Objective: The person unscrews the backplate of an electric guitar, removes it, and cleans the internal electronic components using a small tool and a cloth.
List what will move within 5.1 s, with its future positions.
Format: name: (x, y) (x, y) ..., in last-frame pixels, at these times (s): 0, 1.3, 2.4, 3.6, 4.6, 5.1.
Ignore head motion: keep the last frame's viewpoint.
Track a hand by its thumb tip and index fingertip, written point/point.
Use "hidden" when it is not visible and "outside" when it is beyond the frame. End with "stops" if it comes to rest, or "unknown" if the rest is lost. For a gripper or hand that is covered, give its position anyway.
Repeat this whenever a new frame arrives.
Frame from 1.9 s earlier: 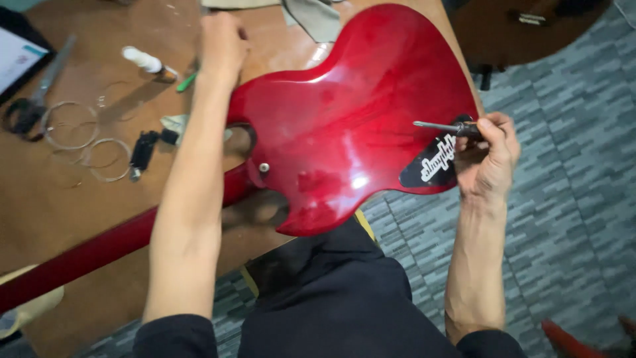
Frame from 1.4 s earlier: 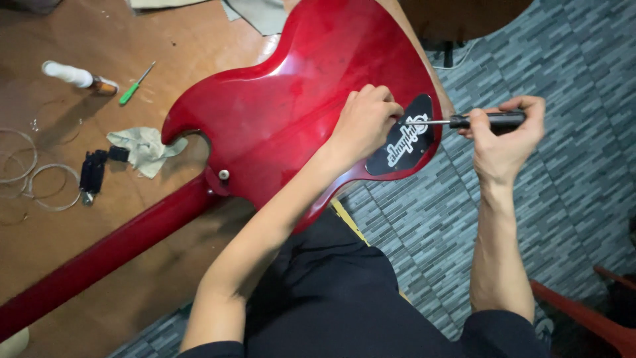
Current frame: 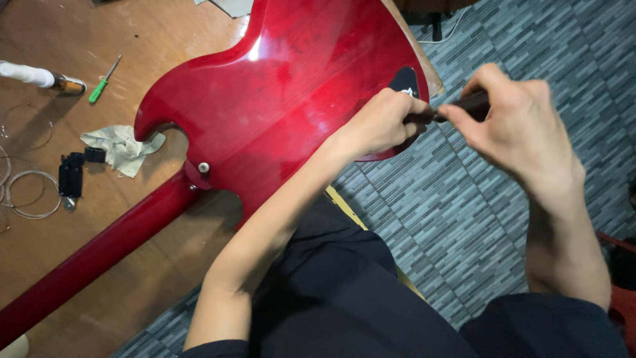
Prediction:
black-handled screwdriver: (452, 111) (444, 123) (446, 124) (445, 125) (437, 128) (432, 134)
left hand: (418, 126)/(430, 123) (434, 130)/(421, 134) (431, 136)/(426, 132) (426, 131)/(426, 136) (409, 162)/(413, 155) (397, 156)/(395, 147)
right hand: (444, 113)/(471, 94) (432, 118)/(464, 121) (439, 124)/(468, 121) (446, 135)/(450, 110) (435, 123)/(469, 142) (432, 126)/(474, 140)

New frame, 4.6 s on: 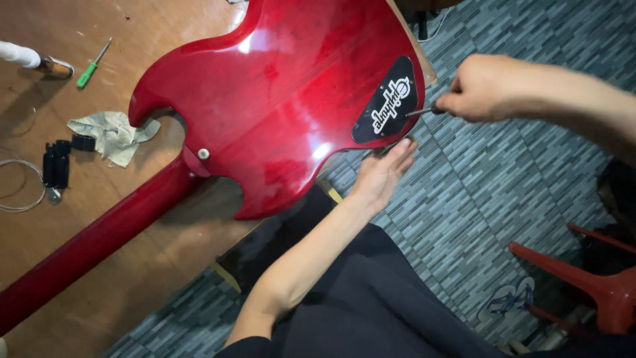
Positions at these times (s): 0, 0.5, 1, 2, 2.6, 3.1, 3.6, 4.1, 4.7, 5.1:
black-handled screwdriver: (435, 109) (430, 115) (426, 114) (445, 99) (441, 102) (447, 100) (462, 86) (461, 86) (511, 74) (521, 97)
left hand: (408, 144)/(410, 138) (396, 138)/(393, 131) (396, 139)/(391, 131) (424, 115)/(411, 108) (414, 111)/(429, 98) (403, 108)/(413, 108) (414, 103)/(412, 105) (403, 111)/(403, 112) (407, 106)/(407, 108) (422, 87)/(408, 91)
right hand: (433, 104)/(465, 122) (431, 107)/(470, 121) (448, 127)/(471, 130) (430, 101)/(460, 100) (443, 115)/(445, 86) (430, 121)/(448, 73) (445, 66)/(478, 43) (492, 57)/(514, 30) (561, 67)/(534, 41) (565, 92)/(540, 73)

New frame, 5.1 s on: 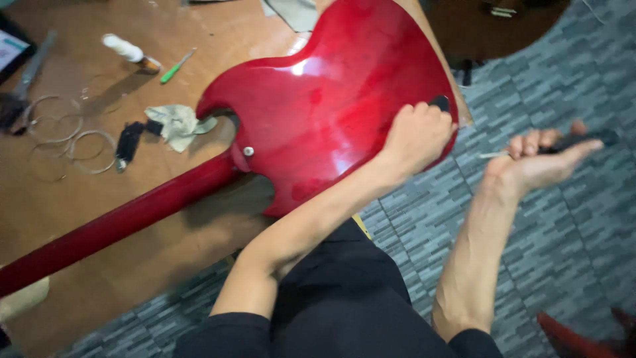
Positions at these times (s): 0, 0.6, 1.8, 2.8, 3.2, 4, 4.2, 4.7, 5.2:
black-handled screwdriver: (552, 147) (511, 130) (513, 91) (474, 111) (473, 112) (475, 113) (478, 107) (482, 106) (489, 104)
left hand: (454, 125)/(440, 127) (209, 29)/(208, 34) (420, 181)/(417, 179) (409, 168)/(416, 166) (407, 167)/(409, 168) (403, 162)/(403, 169) (403, 162)/(401, 165) (426, 158)/(433, 160) (448, 113)/(462, 112)
right hand: (596, 148)/(573, 127) (556, 125)/(529, 106) (566, 83)/(516, 86) (471, 106)/(495, 121) (481, 112)/(500, 122) (473, 98)/(498, 96) (492, 116)/(490, 89) (462, 111)/(496, 93) (492, 114)/(495, 76)

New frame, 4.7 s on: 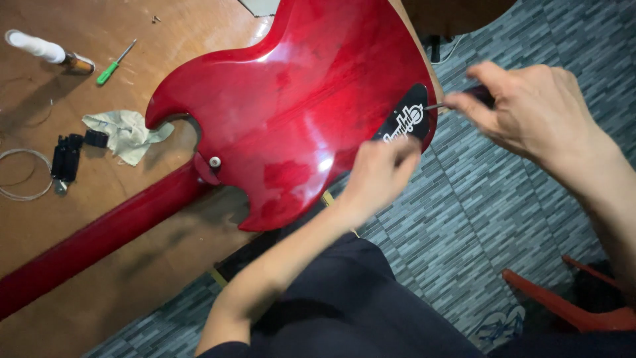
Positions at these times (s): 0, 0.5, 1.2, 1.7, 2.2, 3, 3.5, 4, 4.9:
black-handled screwdriver: (467, 97) (474, 96) (465, 99) (470, 92) (473, 91) (478, 88) (509, 77) (402, 73) (455, 137)
left hand: (413, 156)/(419, 157) (429, 102)/(443, 100) (424, 100)/(432, 98) (455, 106)/(433, 107) (452, 109)/(462, 98) (425, 103)/(428, 102) (428, 97)/(437, 98) (274, 37)/(289, 32) (344, 128)/(353, 124)
right hand: (447, 104)/(480, 83) (477, 106)/(480, 66) (460, 83)/(489, 83) (450, 103)/(472, 62) (463, 93)/(474, 63) (465, 89)/(484, 67) (507, 59)/(548, 32) (419, 56)/(409, 60) (479, 123)/(491, 121)

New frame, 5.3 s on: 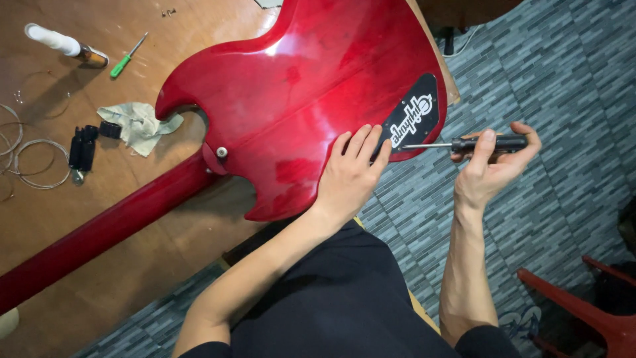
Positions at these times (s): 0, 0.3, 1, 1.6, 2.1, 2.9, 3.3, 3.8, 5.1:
black-handled screwdriver: (467, 145) (464, 146) (449, 151) (431, 152) (430, 151) (431, 163) (431, 153) (441, 154) (432, 152)
left hand: (368, 153)/(387, 142) (370, 153)/(387, 143) (378, 165)/(389, 159) (400, 162)/(400, 164) (401, 162)/(401, 170) (399, 163)/(404, 172) (399, 158)/(396, 156) (401, 156)/(397, 151) (405, 187)/(409, 183)
right hand: (492, 131)/(510, 127) (487, 133)/(510, 127) (444, 130)/(474, 144) (427, 143)/(470, 188) (429, 140)/(432, 170) (445, 174)/(447, 160) (433, 154)/(466, 176) (442, 144)/(455, 181) (425, 157)/(438, 142)

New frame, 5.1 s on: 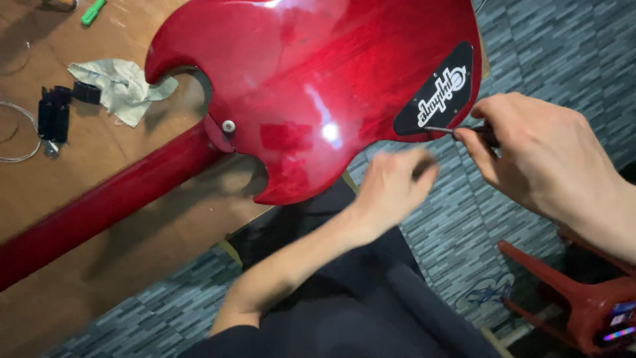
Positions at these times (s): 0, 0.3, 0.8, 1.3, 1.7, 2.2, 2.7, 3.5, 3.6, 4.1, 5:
black-handled screwdriver: (472, 132) (481, 130) (484, 128) (481, 128) (477, 124) (477, 126) (484, 125) (484, 129) (484, 132) (480, 123) (529, 99)
left hand: (433, 168)/(436, 164) (457, 132)/(461, 122) (462, 135)/(446, 129) (451, 139)/(451, 132) (447, 134)/(436, 127) (447, 146)/(448, 130) (451, 135)/(460, 126) (451, 135)/(467, 128) (451, 137)/(455, 133) (459, 132)/(446, 129) (424, 108)/(430, 114)
right hand: (464, 137)/(481, 121) (455, 139)/(510, 115) (461, 136)/(517, 118) (470, 130)/(488, 109) (461, 120)/(517, 127) (467, 124)/(492, 102) (478, 132)/(490, 85) (482, 138)/(494, 95) (467, 146)/(488, 97) (458, 134)/(487, 99) (514, 98)/(535, 85)

